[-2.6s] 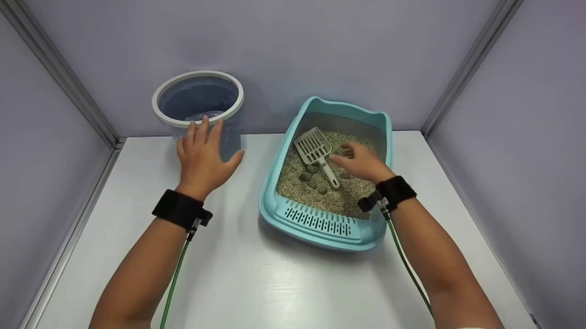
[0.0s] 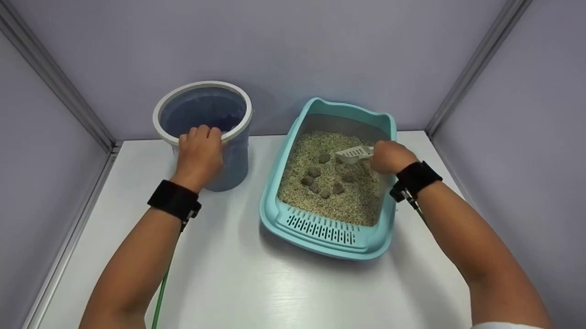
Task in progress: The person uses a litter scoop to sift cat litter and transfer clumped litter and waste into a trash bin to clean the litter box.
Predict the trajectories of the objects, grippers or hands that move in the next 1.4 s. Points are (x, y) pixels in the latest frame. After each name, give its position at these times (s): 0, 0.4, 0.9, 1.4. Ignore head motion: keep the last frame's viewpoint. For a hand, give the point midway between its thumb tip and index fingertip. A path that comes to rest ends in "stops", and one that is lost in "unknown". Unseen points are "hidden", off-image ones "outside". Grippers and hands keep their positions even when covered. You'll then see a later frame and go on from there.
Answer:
blue trash bin with white rim: (206, 131) (213, 140) (222, 148) (222, 148)
white slotted litter scoop: (360, 154) (357, 166) (353, 169) (346, 163)
left hand: (224, 141) (229, 154) (236, 165) (236, 165)
right hand: (377, 161) (375, 168) (368, 172) (355, 173)

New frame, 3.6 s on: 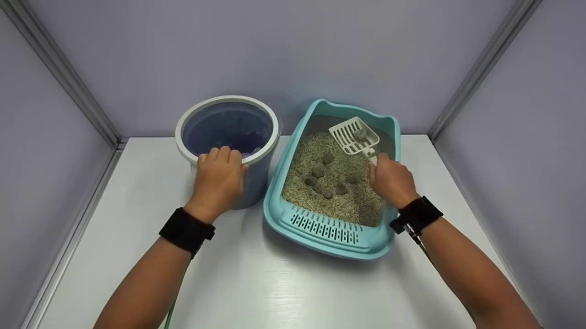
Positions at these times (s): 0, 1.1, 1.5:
white slotted litter scoop: (358, 142) (351, 135) (326, 109)
gray litter clump: (360, 135) (337, 137) (312, 116)
right hand: (374, 164) (369, 154) (346, 132)

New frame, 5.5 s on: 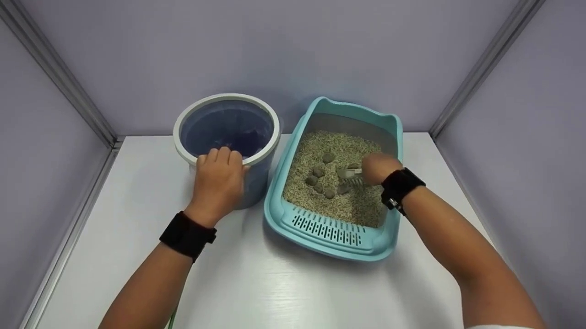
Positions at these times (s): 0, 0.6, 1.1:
white slotted litter scoop: (354, 176) (350, 163) (351, 157)

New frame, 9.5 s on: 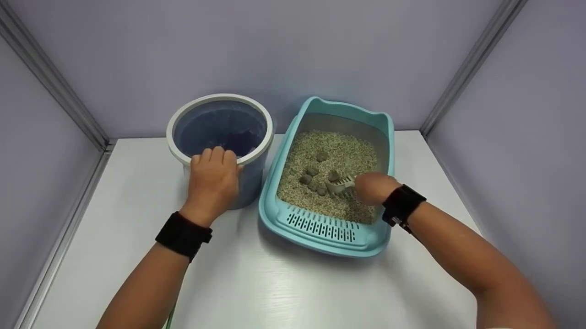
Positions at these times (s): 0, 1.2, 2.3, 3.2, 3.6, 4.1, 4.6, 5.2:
white slotted litter scoop: (344, 186) (353, 153) (348, 147) stops
gray litter clump: (334, 176) (340, 147) (338, 146) (329, 150) stops
right hand: (365, 196) (369, 175) (368, 166) (364, 166) (363, 168) (363, 170) (365, 171) (365, 165)

